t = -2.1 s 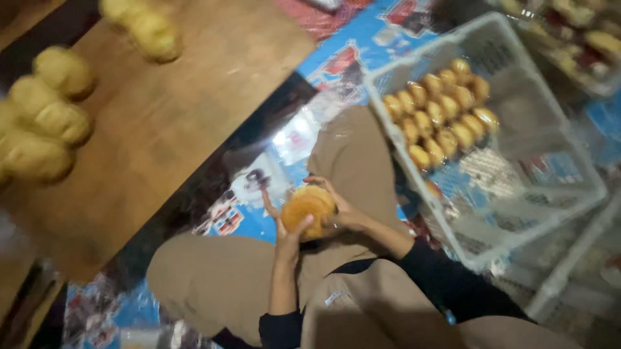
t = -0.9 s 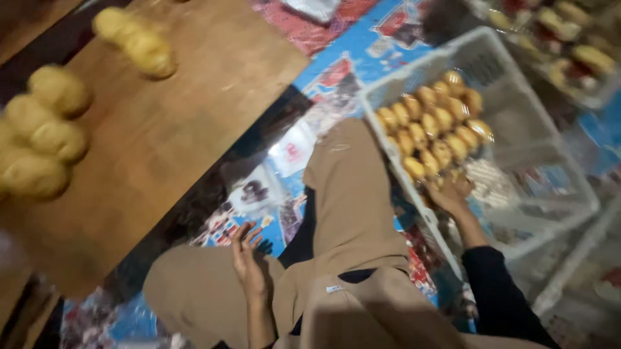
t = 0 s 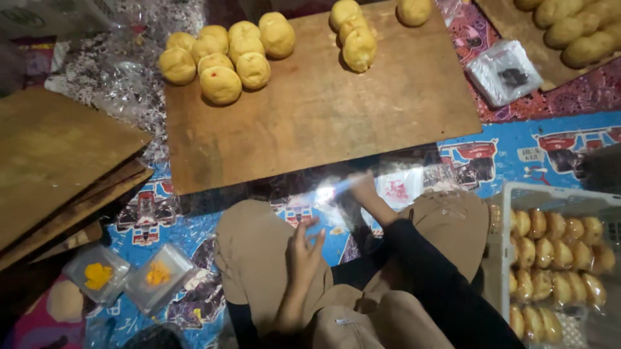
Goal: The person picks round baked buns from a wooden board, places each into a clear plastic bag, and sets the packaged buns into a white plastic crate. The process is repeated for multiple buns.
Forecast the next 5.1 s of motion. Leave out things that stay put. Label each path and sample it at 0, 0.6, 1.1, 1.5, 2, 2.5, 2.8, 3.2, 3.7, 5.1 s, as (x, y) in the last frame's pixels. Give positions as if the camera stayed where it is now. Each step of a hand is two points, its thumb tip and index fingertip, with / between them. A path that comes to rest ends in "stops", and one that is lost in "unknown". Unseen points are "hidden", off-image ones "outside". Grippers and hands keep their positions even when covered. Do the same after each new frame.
round bun with browned underside: (278, 39) (278, 39) (273, 36) (316, 99) (339, 83) stops
round yellow bun with filling spot: (359, 49) (359, 49) (359, 49) (359, 49) (346, 37) (367, 59) (366, 62) (357, 49) stops
round yellow bun: (253, 71) (253, 71) (253, 71) (253, 71) (253, 71) (253, 71) (253, 71) (253, 71) (267, 71) (292, 207)
clear plastic bag with dark logo: (325, 194) (309, 180) (248, 198) (234, 177) (231, 220) (239, 233) (253, 225) (243, 220) (226, 226) (287, 218)
left hand: (319, 232)/(311, 222) (313, 165)/(314, 147) (228, 194)/(233, 183) (210, 184)/(218, 168) (201, 226)/(216, 203) (209, 235)/(224, 214) (228, 225)/(242, 206) (223, 223)/(233, 204) (205, 232)/(213, 210) (288, 231)/(267, 184)
right hand: (347, 186)/(348, 183) (349, 187)/(344, 165) (278, 36)/outside (312, 100)/(324, 81) (329, 60)/(349, 28) (360, 69)/(376, 49) (368, 67)/(376, 44) (272, 55)/(272, 32) (262, 81)/(257, 46) (370, 212)/(377, 196)

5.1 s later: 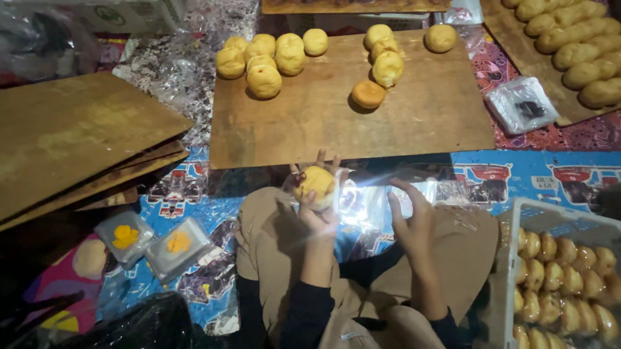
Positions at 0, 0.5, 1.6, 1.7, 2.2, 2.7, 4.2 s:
round yellow bun: (315, 186) (320, 188) (343, 214) (340, 209) (304, 227) (286, 232) (312, 201)
round yellow bun: (290, 59) (290, 59) (290, 59) (290, 59) (290, 59) (290, 59) (304, 68)
clear plastic bag with dark logo: (313, 186) (319, 188) (341, 218) (338, 214) (304, 226) (287, 235) (312, 201)
clear plastic bag with dark logo: hidden hidden hidden hidden hidden (356, 201) (230, 171)
left hand: (314, 195)/(300, 157) (314, 199)/(309, 159) (344, 226)/(339, 222) (339, 224)/(335, 217) (281, 188)/(281, 190) (272, 223)/(268, 227) (214, 167)/(220, 155)
right hand: (386, 194)/(394, 178) (426, 183)/(436, 164) (351, 232)/(351, 219) (350, 236)/(349, 224) (332, 215)/(324, 193) (341, 215)/(342, 221) (294, 75)/(305, 56)

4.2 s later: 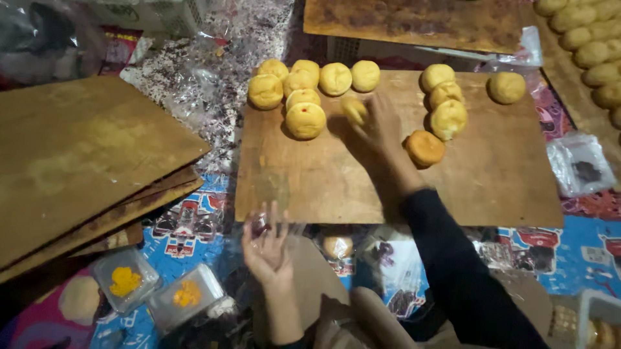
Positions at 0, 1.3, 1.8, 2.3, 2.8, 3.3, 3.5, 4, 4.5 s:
round yellow bun: (356, 112) outside outside (329, 293) (348, 253) (343, 249) stops
round yellow bun: (335, 79) (335, 79) (335, 79) (335, 79) (335, 79) (335, 79) (335, 79) (346, 80) (379, 188)
clear plastic bag with dark logo: (261, 226) outside (396, 341) (322, 289) (345, 252) stops
clear plastic bag with dark logo: hidden hidden hidden hidden (383, 265) (422, 283) (475, 273) (280, 230) (302, 225)
left hand: (247, 229)/(254, 213) (434, 340)/(435, 333) outside (301, 296)/(301, 297) (328, 252)/(324, 251) (427, 272)/(420, 270) (477, 317)/(491, 305) (269, 227)/(269, 216) (285, 229)/(288, 217)
right hand: (349, 126)/(364, 104) outside (425, 335)/(412, 310) (342, 288)/(348, 302) (402, 258)/(406, 257) (433, 294)/(424, 280) (455, 291)/(459, 269) (340, 75)/(353, 47) (387, 197)/(396, 171)

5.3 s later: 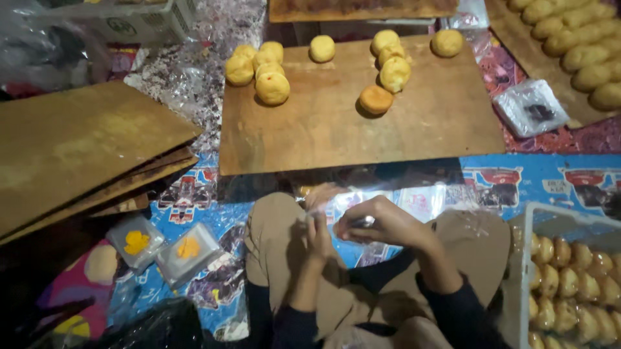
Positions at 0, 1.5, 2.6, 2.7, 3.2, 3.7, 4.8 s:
round yellow bun: (317, 201) (317, 201) (317, 201) (317, 201) (312, 206) (313, 221) (572, 324)
round yellow bun: (315, 193) (315, 193) (315, 193) (315, 193) (313, 201) (315, 215) (601, 320)
round yellow bun: (321, 199) (345, 213) (295, 220) (298, 243) (312, 203) (317, 216) (599, 321)
clear plastic bag with dark logo: (317, 201) (317, 201) (317, 201) (317, 201) (312, 206) (314, 220) (576, 324)
clear plastic bag with dark logo: (315, 193) (315, 193) (315, 193) (315, 193) (313, 201) (315, 215) (601, 320)
clear plastic bag with dark logo: (321, 206) (355, 210) (297, 216) (299, 239) (312, 198) (318, 209) outside
left hand: (330, 206)/(330, 192) (356, 224)/(350, 217) (277, 215)/(273, 223) (279, 236)/(275, 246) (309, 190)/(301, 180) (329, 200)/(311, 205) (454, 315)/(452, 239)
right hand: (350, 223)/(345, 211) (366, 238)/(361, 222) (317, 210)/(320, 214) (314, 236)/(319, 242) (322, 192)/(335, 191) (320, 209)/(324, 212) (565, 320)/(598, 312)

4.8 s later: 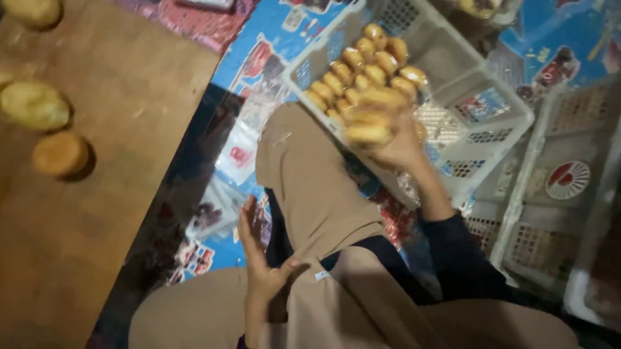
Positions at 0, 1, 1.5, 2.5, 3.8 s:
round bun with browned underside: (61, 155) (61, 155) (61, 155) (35, 175) outside
clear plastic bag with red logo: (238, 155) (241, 158) (238, 156) (79, 327) outside
left hand: (301, 260)/(240, 206) (211, 339)/(196, 333) (254, 264)/(241, 252) (59, 346)/(63, 333) outside/(140, 348)
right hand: (360, 143)/(369, 110) (227, 134)/(229, 133) (229, 134)/(226, 134) (50, 191)/outside (148, 345)/outside

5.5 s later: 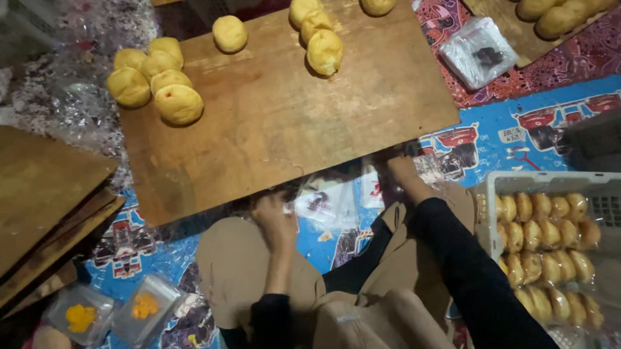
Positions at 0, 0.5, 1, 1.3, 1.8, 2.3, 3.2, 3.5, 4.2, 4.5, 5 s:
round yellow bun with filling spot: (325, 52) (325, 52) (325, 52) (341, 65) (317, 196) (321, 246) (335, 271) (303, 290) (290, 258) outside outside
clear plastic bag with red logo: (376, 186) (404, 189) (250, 173) (233, 169) (273, 173) (269, 207) (248, 231) (256, 231) (290, 216) (342, 284) (320, 323)
left hand: (294, 210)/(283, 196) (397, 189)/(401, 183) (224, 159)/(220, 150) (207, 167)/(212, 161) (248, 175)/(260, 158) (244, 217)/(226, 203) (228, 279)/(160, 235) (229, 277)/(180, 230) (261, 251)/(259, 222) (325, 277)/(313, 265) (317, 332)/(310, 331)
right hand: (390, 171)/(392, 170) (403, 208)/(400, 201) (302, 135)/(294, 117) (346, 76)/(357, 49) (340, 210)/(329, 178) (332, 248)/(325, 201) (340, 266)/(346, 207) (317, 270)/(326, 215) (292, 270)/(289, 259) (348, 284)/(330, 260) (325, 329)/(321, 336)

